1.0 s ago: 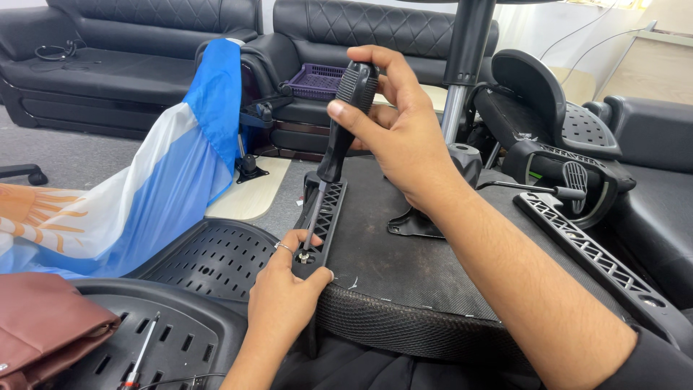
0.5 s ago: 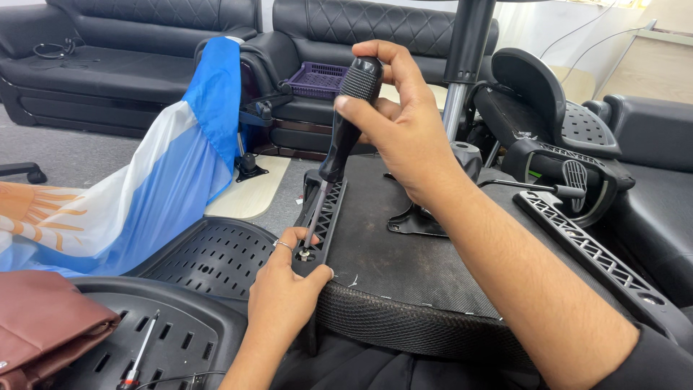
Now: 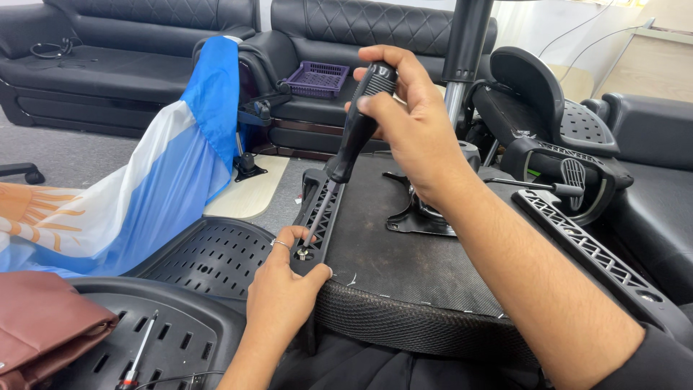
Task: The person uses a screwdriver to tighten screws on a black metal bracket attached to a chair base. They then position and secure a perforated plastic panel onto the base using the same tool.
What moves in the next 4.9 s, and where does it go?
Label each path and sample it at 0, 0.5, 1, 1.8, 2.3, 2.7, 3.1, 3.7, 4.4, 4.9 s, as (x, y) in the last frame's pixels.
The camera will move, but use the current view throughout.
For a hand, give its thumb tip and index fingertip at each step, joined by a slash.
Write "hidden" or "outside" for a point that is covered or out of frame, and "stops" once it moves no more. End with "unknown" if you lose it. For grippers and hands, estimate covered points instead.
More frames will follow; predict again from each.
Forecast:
black-handled screwdriver: (343, 160) (343, 161) (354, 161) (426, 213) (392, 270) (390, 273) (390, 276) (391, 278) (386, 280) (383, 283)
left hand: (326, 272)/(309, 240) (325, 272)/(306, 240) (327, 273)/(304, 239) (327, 277)/(284, 230) (330, 273)/(285, 229) (331, 273)/(287, 229) (331, 273)/(287, 229) (330, 272)/(285, 228) (327, 275)/(286, 235) (328, 275)/(288, 237)
right hand: (365, 101)/(362, 54) (365, 97)/(360, 54) (380, 93)/(395, 41) (342, 167)/(353, 156) (304, 271)/(316, 256) (301, 265)/(310, 256) (306, 262)/(307, 256) (308, 263)/(303, 256) (310, 262)/(294, 249) (312, 261)/(298, 251)

